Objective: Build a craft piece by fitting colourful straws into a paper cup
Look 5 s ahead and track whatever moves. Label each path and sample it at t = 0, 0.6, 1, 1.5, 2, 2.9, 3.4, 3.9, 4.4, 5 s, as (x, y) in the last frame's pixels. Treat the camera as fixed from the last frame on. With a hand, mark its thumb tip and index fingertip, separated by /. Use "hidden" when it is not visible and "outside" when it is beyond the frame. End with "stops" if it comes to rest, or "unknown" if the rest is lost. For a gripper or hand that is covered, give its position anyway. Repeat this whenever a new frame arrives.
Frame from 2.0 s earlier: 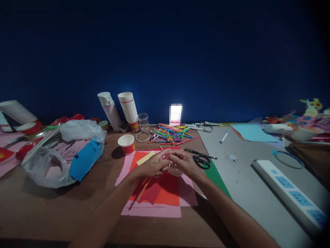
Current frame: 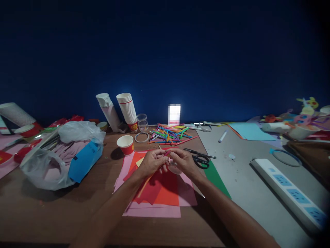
bunch of orange, yellow and pink straws: (152, 174) (149, 168) (149, 167) (146, 167) (150, 164) (152, 159) (153, 165) (154, 160) (151, 157) (149, 155)
roll of clear tape: (174, 167) (169, 163) (173, 163) (174, 168) (173, 167) (174, 166) (172, 169) (172, 163) (169, 156) (168, 157)
left hand: (169, 158)/(171, 154) (168, 154)/(168, 153) (167, 155)/(167, 155) (165, 154)/(166, 153) (165, 156)/(169, 154) (166, 160)/(170, 155) (168, 161)/(172, 157) (168, 157)/(169, 156) (165, 154)/(164, 155) (163, 152)/(162, 154)
right hand: (170, 154)/(166, 153) (169, 156)/(166, 149) (169, 158)/(166, 157) (169, 158)/(166, 159) (170, 157)/(167, 158) (171, 153)/(168, 157) (168, 158)/(167, 164) (170, 157)/(168, 152) (168, 157)/(166, 152) (167, 158)/(165, 154)

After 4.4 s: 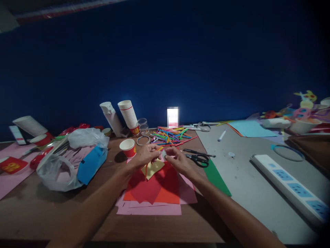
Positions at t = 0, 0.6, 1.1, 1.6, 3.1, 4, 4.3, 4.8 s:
bunch of orange, yellow and pink straws: (150, 157) (149, 155) (148, 155) (148, 155) (150, 157) (152, 153) stops
roll of clear tape: (167, 156) (166, 156) (168, 156) (169, 159) (167, 163) (170, 160) stops
left hand: (163, 153)/(162, 154) (161, 152)/(161, 154) (162, 151)/(162, 153) (161, 149)/(163, 150) (163, 153)/(168, 152) (165, 151)/(168, 151) stops
right hand: (166, 156)/(165, 152) (165, 157)/(164, 154) (167, 159)/(165, 155) (169, 159)/(167, 157) (169, 156)/(164, 156) (172, 155)/(168, 155) stops

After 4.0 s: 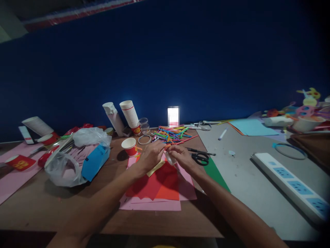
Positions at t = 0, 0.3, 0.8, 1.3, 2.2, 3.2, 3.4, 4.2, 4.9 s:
roll of clear tape: (170, 158) (170, 158) (171, 158) (171, 159) (168, 156) (169, 151) (168, 151) (170, 153) (171, 156)

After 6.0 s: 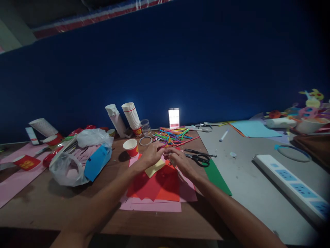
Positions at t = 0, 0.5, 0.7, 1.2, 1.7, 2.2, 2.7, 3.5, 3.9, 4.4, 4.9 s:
left hand: (164, 148)/(166, 151) (162, 152)/(166, 152) (163, 154)/(167, 152) (164, 157)/(169, 150) (166, 155)/(168, 154) (165, 151)/(166, 149) (161, 148)/(164, 144) (163, 151)/(166, 150) (163, 156)/(169, 151) (166, 154)/(168, 151) (164, 152)/(168, 152)
right hand: (170, 156)/(164, 153) (168, 156)/(164, 157) (168, 156)/(164, 157) (169, 153)/(167, 158) (168, 155)/(165, 159) (166, 154)/(164, 155) (167, 155)/(164, 151) (168, 156)/(165, 155) (169, 152)/(168, 156) (171, 154)/(169, 158) (169, 156)/(166, 158)

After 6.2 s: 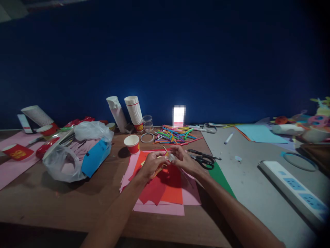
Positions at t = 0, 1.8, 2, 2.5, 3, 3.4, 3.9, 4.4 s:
bunch of orange, yellow and pink straws: (156, 169) hidden (154, 167) (158, 166) (158, 167) (159, 168) (166, 178) (167, 176)
roll of clear tape: (172, 158) hidden (158, 147) (161, 148) (161, 148) (162, 150) (172, 156) (176, 156)
black-handled scissors: (202, 161) (181, 167) (176, 169) (174, 169) (193, 165) (192, 161) (199, 158) (199, 158)
right hand: (171, 162)/(170, 150) (186, 177)/(180, 173) (184, 177)/(177, 178) (178, 176)/(173, 179) (193, 169)/(186, 161) (200, 168)/(194, 158) (175, 159)/(173, 155) (180, 158)/(178, 155)

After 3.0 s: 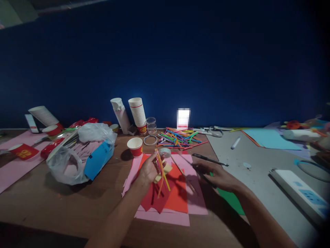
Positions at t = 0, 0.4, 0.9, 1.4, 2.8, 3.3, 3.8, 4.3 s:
bunch of orange, yellow and pink straws: (162, 172) (163, 173) (171, 184) (172, 183) (159, 171) (162, 170) (168, 173) (171, 177)
roll of clear tape: (165, 152) (167, 154) (176, 161) (181, 161) (164, 151) (165, 151) (169, 154) (172, 157)
black-handled scissors: (200, 172) (198, 167) (205, 165) (205, 165) (197, 166) (179, 174) (176, 171) (174, 172)
left hand: (157, 152)/(158, 153) (160, 154)/(160, 154) (170, 161)/(171, 160) (171, 161)/(172, 159) (156, 152)/(157, 151) (158, 151)/(160, 152) (162, 152)/(165, 152) (165, 155)/(166, 153)
right hand: (200, 176)/(192, 167) (206, 174)/(200, 163) (181, 164)/(178, 160) (186, 163)/(183, 160) (204, 170)/(195, 166) (185, 180)/(180, 180) (179, 178)/(175, 175) (175, 178)/(170, 170)

